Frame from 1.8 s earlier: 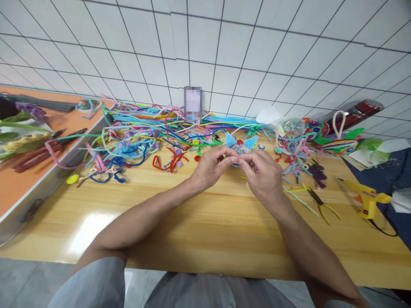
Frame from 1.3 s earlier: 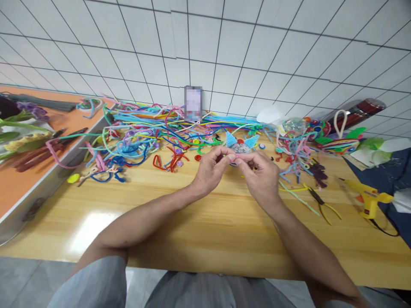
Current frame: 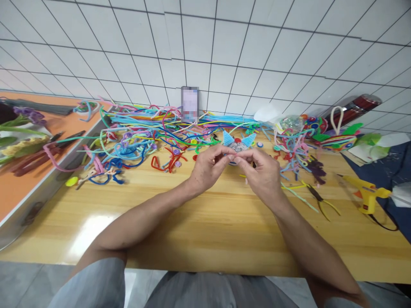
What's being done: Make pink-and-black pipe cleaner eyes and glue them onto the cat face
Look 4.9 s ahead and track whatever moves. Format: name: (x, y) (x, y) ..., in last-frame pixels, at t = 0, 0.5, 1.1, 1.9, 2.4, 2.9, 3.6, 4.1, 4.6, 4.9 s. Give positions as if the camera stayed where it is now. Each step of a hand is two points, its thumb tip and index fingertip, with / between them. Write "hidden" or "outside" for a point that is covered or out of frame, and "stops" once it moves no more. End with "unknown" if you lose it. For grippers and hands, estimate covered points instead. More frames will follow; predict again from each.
right hand: (235, 157)/(235, 159) (234, 157)/(233, 155) (231, 158)/(232, 150) (235, 157)/(235, 148) (237, 157)/(232, 153) (234, 158)/(231, 153) (236, 157)/(233, 153) stops

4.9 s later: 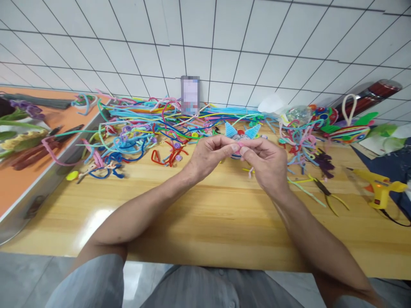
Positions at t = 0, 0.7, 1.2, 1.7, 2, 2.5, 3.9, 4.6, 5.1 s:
small pink pipe cleaner coil: (240, 149) (238, 146) (240, 148) (243, 156) (258, 192) (247, 178) (249, 188) hidden hidden
left hand: (245, 147)/(237, 152) (246, 147)/(236, 151) (248, 148)/(236, 155) (249, 152)/(237, 160) (262, 189)/(254, 193) (252, 176)/(244, 180) (254, 189)/(246, 193) unknown
right hand: (240, 147)/(238, 145) (239, 146)/(236, 143) (241, 147)/(238, 146) (317, 147)/(313, 150) (270, 186)/(266, 188) (256, 183)/(254, 176) (251, 188)/(247, 189) (226, 228)/(233, 170) unknown

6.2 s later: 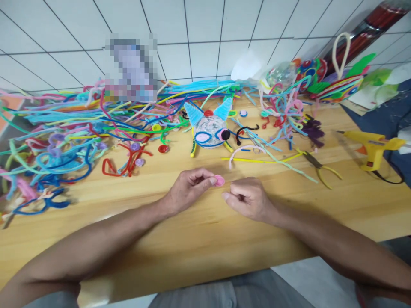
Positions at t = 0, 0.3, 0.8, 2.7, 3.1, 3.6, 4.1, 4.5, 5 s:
yellow hot glue gun: (372, 146) (372, 146) (372, 146) (368, 126) (266, 152) (261, 161) (259, 162) stops
right hand: (226, 192)/(244, 203) (223, 194)/(241, 205) (227, 192)/(242, 203) (332, 141)/(344, 141) (251, 161)/(253, 150) (257, 167)/(253, 162) (257, 169)/(252, 163) stops

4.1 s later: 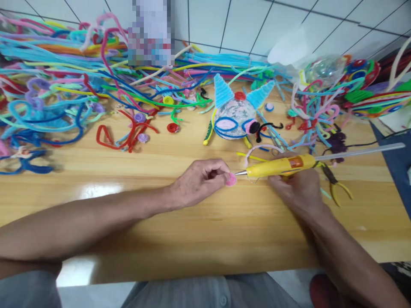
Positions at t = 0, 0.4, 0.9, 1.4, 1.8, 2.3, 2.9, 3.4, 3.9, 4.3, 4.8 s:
small pink pipe cleaner coil: (231, 180) (232, 180) (232, 180) (231, 178) (230, 174) (231, 176) (231, 174) (230, 170) (233, 174) stops
yellow hot glue gun: (283, 166) (281, 167) (282, 166) (281, 167) (315, 163) (402, 176) (400, 181) stops
left hand: (235, 179)/(230, 185) (237, 180)/(230, 185) (236, 180)/(231, 185) (232, 177)/(229, 183) (230, 172)/(227, 177) (232, 174)/(231, 179) (234, 174)/(231, 177) (232, 171)/(232, 174) (230, 175)/(234, 178) stops
right hand: (273, 172)/(269, 165) (273, 173)/(268, 167) (273, 173)/(270, 168) (273, 173)/(272, 172) (286, 166)/(286, 165) (381, 171)/(394, 184) (303, 190)/(305, 189) (231, 171)/(233, 172) (235, 174)/(236, 179) stops

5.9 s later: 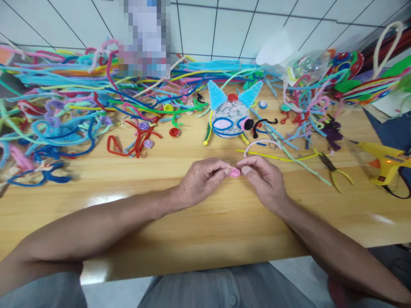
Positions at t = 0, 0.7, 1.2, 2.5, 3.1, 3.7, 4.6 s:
right hand: (243, 167)/(237, 168) (238, 169)/(237, 175) (238, 172)/(239, 178) (245, 168)/(241, 175) (242, 169)/(245, 176) (243, 168)/(246, 175) (243, 168)/(238, 169)

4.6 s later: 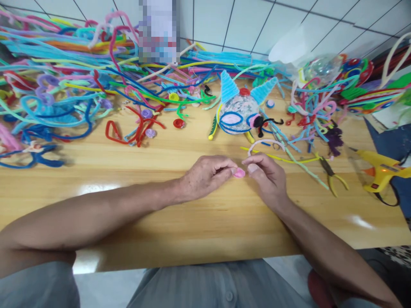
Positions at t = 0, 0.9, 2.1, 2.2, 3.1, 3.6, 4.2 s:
right hand: (248, 165)/(243, 167) (251, 160)/(255, 166) (242, 166)/(248, 161) (242, 166)/(248, 162) (246, 164)/(246, 161) (246, 165)/(246, 159) (243, 168)/(245, 157)

